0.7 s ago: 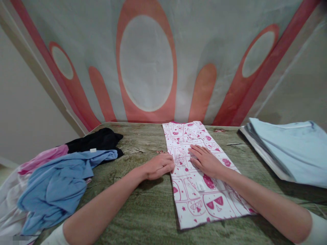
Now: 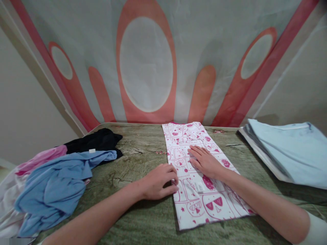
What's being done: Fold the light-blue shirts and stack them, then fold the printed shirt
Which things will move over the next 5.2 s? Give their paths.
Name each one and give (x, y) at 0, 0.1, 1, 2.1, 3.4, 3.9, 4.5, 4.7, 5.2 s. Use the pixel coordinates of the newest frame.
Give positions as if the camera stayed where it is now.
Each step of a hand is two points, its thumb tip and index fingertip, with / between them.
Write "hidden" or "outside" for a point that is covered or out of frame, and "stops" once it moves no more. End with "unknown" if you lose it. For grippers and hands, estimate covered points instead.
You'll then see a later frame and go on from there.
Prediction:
left hand: (178, 193)/(179, 189) (179, 196)/(178, 189) (180, 238)/(178, 225) (173, 160)/(175, 153) (169, 146)/(171, 139) (176, 152)/(179, 145) (174, 150)/(174, 140) stops

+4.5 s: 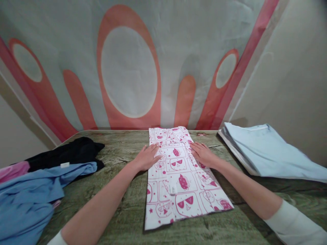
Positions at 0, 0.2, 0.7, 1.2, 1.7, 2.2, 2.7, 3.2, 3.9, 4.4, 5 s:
left hand: (161, 157)/(161, 147) (160, 156)/(160, 147) (160, 156)/(160, 147) (170, 160)/(172, 153) (190, 163)/(192, 155) unknown
right hand: (193, 152)/(189, 146) (190, 155)/(186, 148) (197, 163)/(192, 152) (207, 167)/(201, 158) (214, 177)/(203, 169) (217, 187)/(205, 176) (209, 196)/(199, 173) (203, 180)/(195, 162) (185, 169)/(180, 156) (166, 169)/(161, 158) (166, 167)/(163, 158)

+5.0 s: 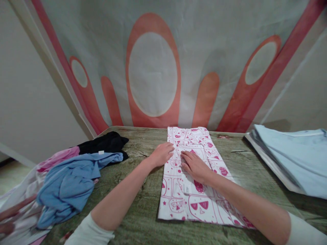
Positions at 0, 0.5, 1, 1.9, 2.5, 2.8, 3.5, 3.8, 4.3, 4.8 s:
white shirt with pink print: (194, 167) (194, 167) (194, 167) (194, 166) (193, 166) (193, 166) (193, 166) (196, 164) (196, 154) (199, 154)
left hand: (172, 154)/(175, 150) (170, 162)/(174, 155) (170, 171)/(175, 162) (168, 147)/(166, 148) (165, 144)/(165, 144) (167, 145)/(167, 145) (174, 152)/(173, 144) (180, 166)/(174, 152) (171, 152)/(172, 148) (181, 153)/(182, 149)
right hand: (183, 164)/(180, 156) (182, 165)/(181, 155) (183, 165)/(181, 155) (183, 173)/(179, 174) (184, 180)/(181, 180) (182, 185)/(178, 183) (194, 165)/(197, 153) (201, 159)/(195, 148) (213, 165)/(207, 164) (215, 212)/(213, 210)

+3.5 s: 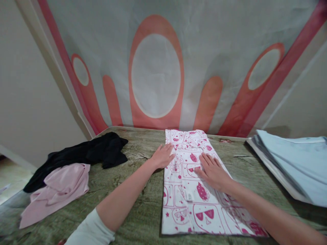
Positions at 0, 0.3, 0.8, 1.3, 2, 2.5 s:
white shirt with pink print: (195, 170) (199, 168) (199, 158) (202, 158) stops
left hand: (175, 156)/(174, 146) (182, 170)/(176, 155) (173, 155)/(173, 150) (183, 156)/(184, 153) stops
right hand: (196, 169)/(199, 157) (203, 163)/(197, 151) (216, 170)/(210, 169) (221, 221)/(218, 218) (228, 187)/(224, 177) (232, 183)/(227, 178)

